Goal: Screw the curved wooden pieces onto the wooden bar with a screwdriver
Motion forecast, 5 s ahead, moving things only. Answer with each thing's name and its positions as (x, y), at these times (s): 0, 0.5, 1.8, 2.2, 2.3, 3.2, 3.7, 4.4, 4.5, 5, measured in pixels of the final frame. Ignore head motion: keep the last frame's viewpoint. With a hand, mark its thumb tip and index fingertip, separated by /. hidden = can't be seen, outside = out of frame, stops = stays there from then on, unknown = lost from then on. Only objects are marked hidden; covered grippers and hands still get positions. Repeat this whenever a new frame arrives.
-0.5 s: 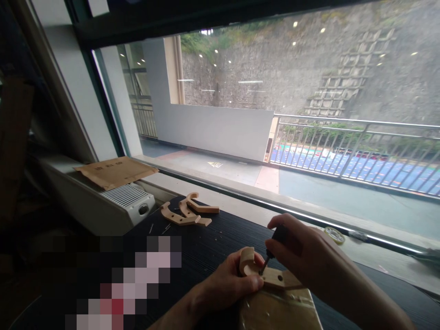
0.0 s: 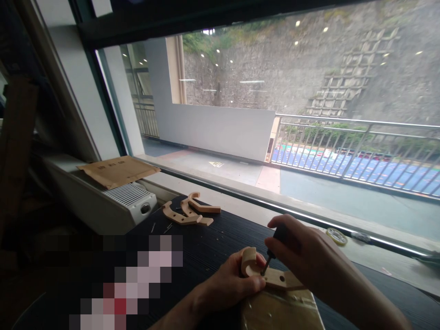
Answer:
black-handled screwdriver: (273, 248) (272, 249) (273, 250) (275, 251) (274, 252) (280, 238) (272, 250) (269, 239) stops
right hand: (268, 240)/(271, 238) (268, 242)/(271, 241) (272, 240)/(275, 246) (271, 243)/(271, 240) (272, 244)/(275, 249) (277, 228)/(284, 234) (268, 242)/(276, 249) (265, 223)/(269, 225) (265, 220)/(268, 223) (264, 226)/(268, 230)

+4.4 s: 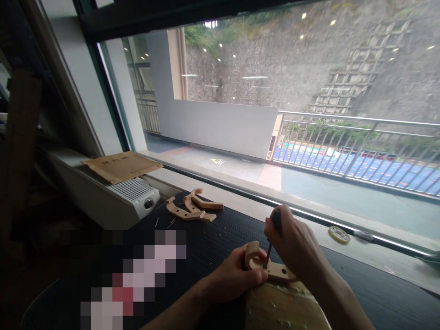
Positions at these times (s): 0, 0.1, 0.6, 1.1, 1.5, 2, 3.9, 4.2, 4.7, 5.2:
black-handled screwdriver: (273, 235) (272, 234) (274, 237) (271, 236) (276, 245) (274, 243) (270, 251) (274, 259) (274, 259) (276, 251)
right hand: (269, 220)/(273, 221) (269, 217)/(272, 220) (268, 222)/(272, 226) (265, 220)/(270, 222) (270, 235)/(279, 239) (270, 239)/(272, 238) (271, 236)/(287, 251) (293, 252)/(293, 270) (284, 254)/(285, 265) (288, 249)/(280, 258)

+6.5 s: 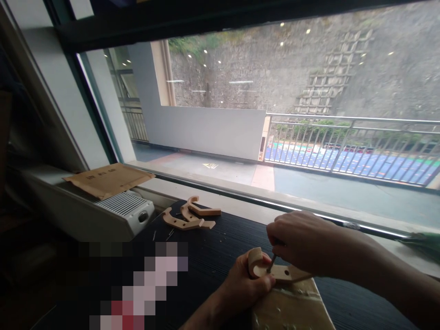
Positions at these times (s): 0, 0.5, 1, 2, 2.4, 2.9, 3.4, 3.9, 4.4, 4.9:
curved wooden hook: (276, 271) (275, 272) (260, 265) (272, 272) (274, 273) stops
right hand: (282, 243)/(278, 251) (275, 236)/(276, 243) (275, 237)/(275, 241) (280, 239)/(274, 241) (281, 237)/(272, 234) (279, 236)/(272, 232) (278, 234)/(272, 233) (278, 234)/(271, 230) stops

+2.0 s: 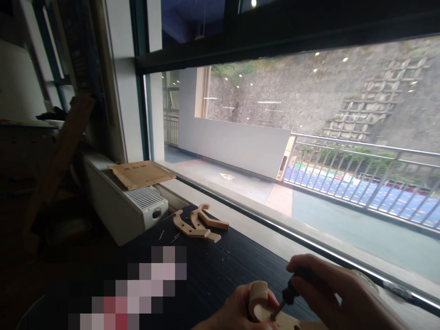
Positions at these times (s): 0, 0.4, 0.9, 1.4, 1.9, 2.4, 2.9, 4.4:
right hand: (294, 279)/(286, 278) (296, 276)/(285, 269) (294, 274)/(285, 266) (292, 272)/(285, 268) (293, 271)/(284, 263) (294, 271)/(285, 263) (294, 269)/(285, 263) (289, 271)/(286, 270)

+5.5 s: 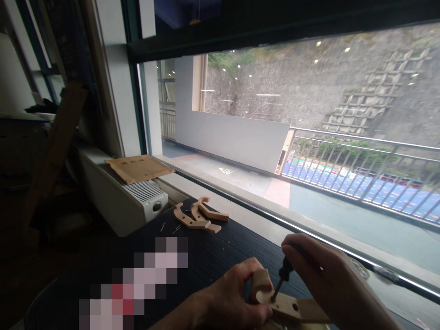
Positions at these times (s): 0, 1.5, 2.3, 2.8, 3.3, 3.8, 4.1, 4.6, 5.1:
black-handled screwdriver: (286, 269) (289, 281) (291, 274) (290, 274) (291, 276) (294, 278) (289, 280) (288, 278) (290, 276)
right hand: (284, 251)/(283, 258) (288, 269)/(284, 271) (289, 258)/(290, 268) (288, 261)/(289, 271) (289, 262)/(292, 273) (294, 263)/(299, 279) (289, 271)/(285, 271) (287, 268)/(282, 262) (289, 266)/(286, 262)

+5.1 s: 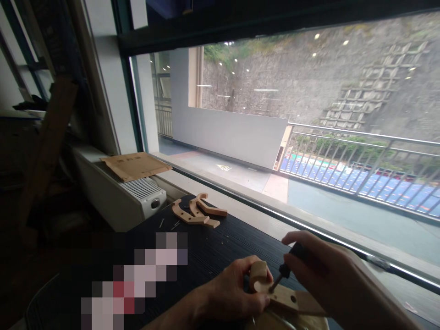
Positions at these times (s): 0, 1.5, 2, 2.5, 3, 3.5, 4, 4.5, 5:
right hand: (286, 258)/(283, 254) (282, 248)/(286, 260) (283, 252)/(288, 261) (281, 254)/(288, 264) (283, 256)/(288, 266) (287, 260)/(289, 270) (289, 265)/(283, 262) (291, 260)/(287, 257) (291, 254)/(286, 249)

